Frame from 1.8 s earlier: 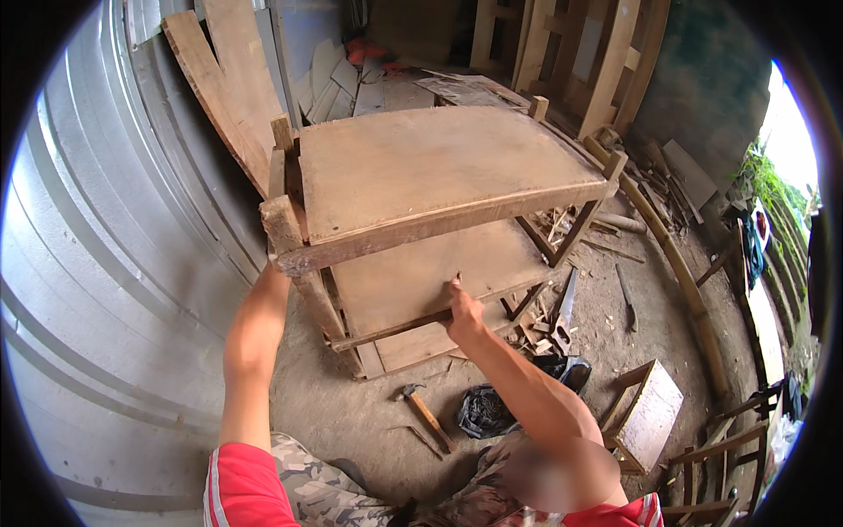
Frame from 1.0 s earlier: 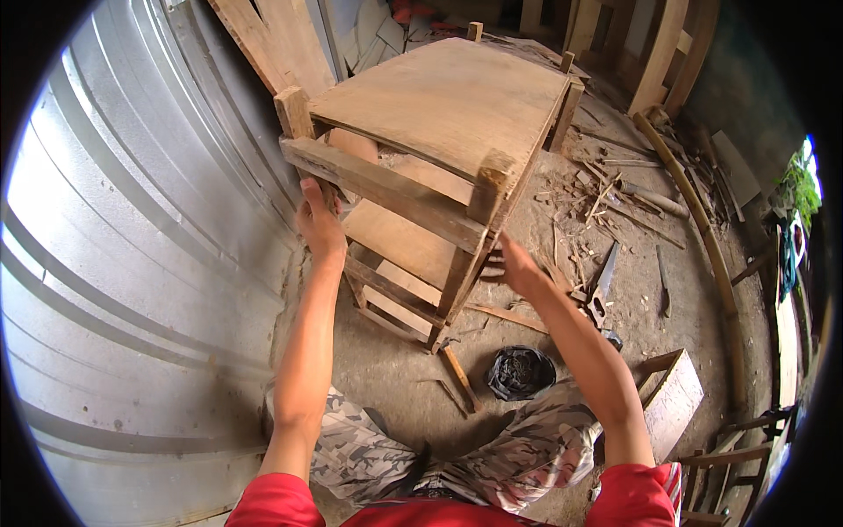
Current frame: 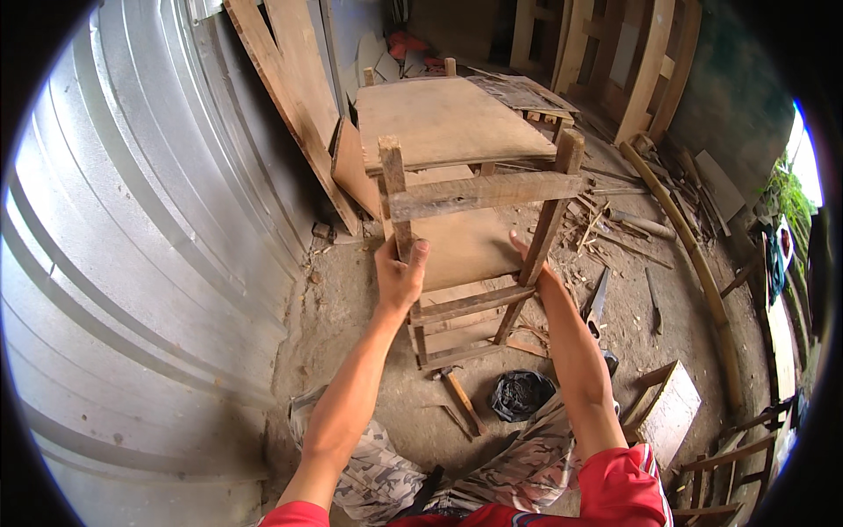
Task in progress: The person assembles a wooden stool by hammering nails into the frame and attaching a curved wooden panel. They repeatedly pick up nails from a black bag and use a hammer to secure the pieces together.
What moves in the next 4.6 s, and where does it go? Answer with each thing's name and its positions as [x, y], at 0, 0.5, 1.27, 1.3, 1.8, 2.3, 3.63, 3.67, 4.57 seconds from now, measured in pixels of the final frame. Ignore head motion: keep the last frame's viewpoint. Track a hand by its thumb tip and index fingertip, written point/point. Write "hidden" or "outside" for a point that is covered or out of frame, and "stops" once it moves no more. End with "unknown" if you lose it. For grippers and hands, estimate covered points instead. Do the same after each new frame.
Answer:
wooden three-tier frame with plywood panels: [454, 217] [485, 201] [458, 213] [457, 212] [424, 232] [442, 217] [452, 252] [455, 252] [437, 251]
left hand: [421, 244]/[422, 254] [531, 248]/[522, 255] [428, 222]/[434, 231] [427, 223]/[433, 232] [408, 262]/[412, 267] [428, 252]/[431, 262] [374, 269]/[379, 268] [375, 277]/[380, 272] [482, 341]/[494, 327]
right hand: [510, 227]/[503, 248] [612, 238]/[585, 236] [594, 208]/[576, 224] [596, 204]/[577, 219] [579, 259]/[566, 265] [553, 169]/[544, 169] [530, 288]/[523, 282] [530, 287]/[522, 281] [460, 401]/[473, 396]

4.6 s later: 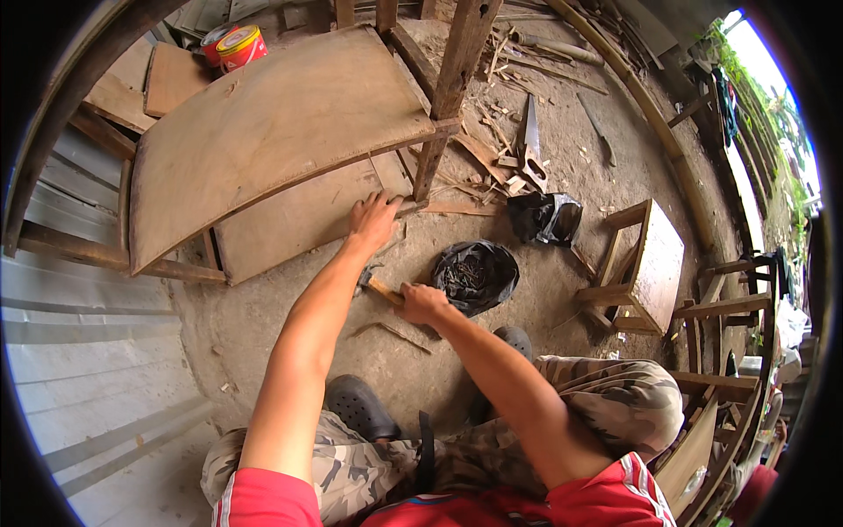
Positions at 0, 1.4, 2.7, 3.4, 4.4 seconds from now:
claw hammer with wooden handle: [391, 295] [455, 272] [498, 268] [498, 266] [495, 261]
left hand: [393, 222]/[401, 199] [399, 220]/[397, 207] [460, 274]/[459, 266] [459, 263]/[459, 255] [453, 253]/[449, 252]
right hand: [394, 308]/[407, 293] [454, 291]/[475, 283] [484, 273]/[493, 276] [485, 272]/[492, 277] [478, 267]/[486, 271]

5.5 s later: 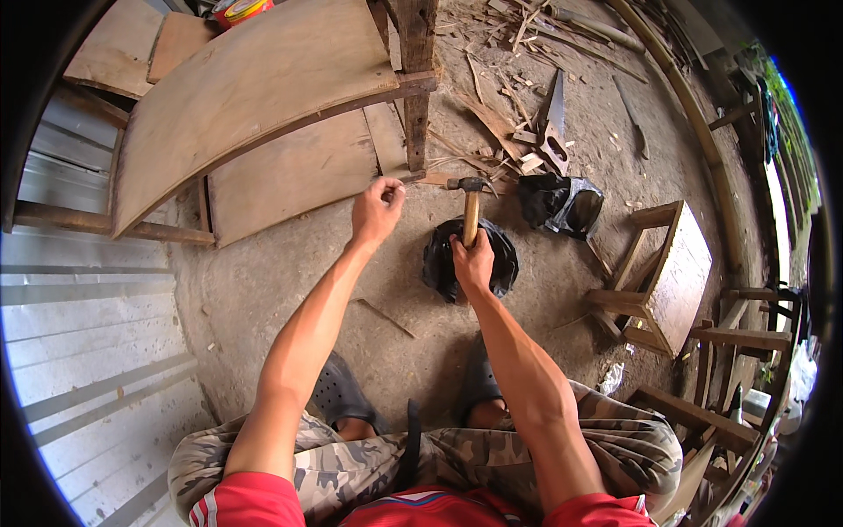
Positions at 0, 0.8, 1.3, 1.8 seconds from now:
claw hammer with wooden handle: [470, 221] [467, 228] [445, 214] [432, 202]
left hand: [405, 190]/[401, 189] [393, 176]/[385, 174] stops
right hand: [454, 236]/[468, 242] [449, 240]/[466, 245] [430, 230]/[448, 231] [422, 219]/[438, 213]

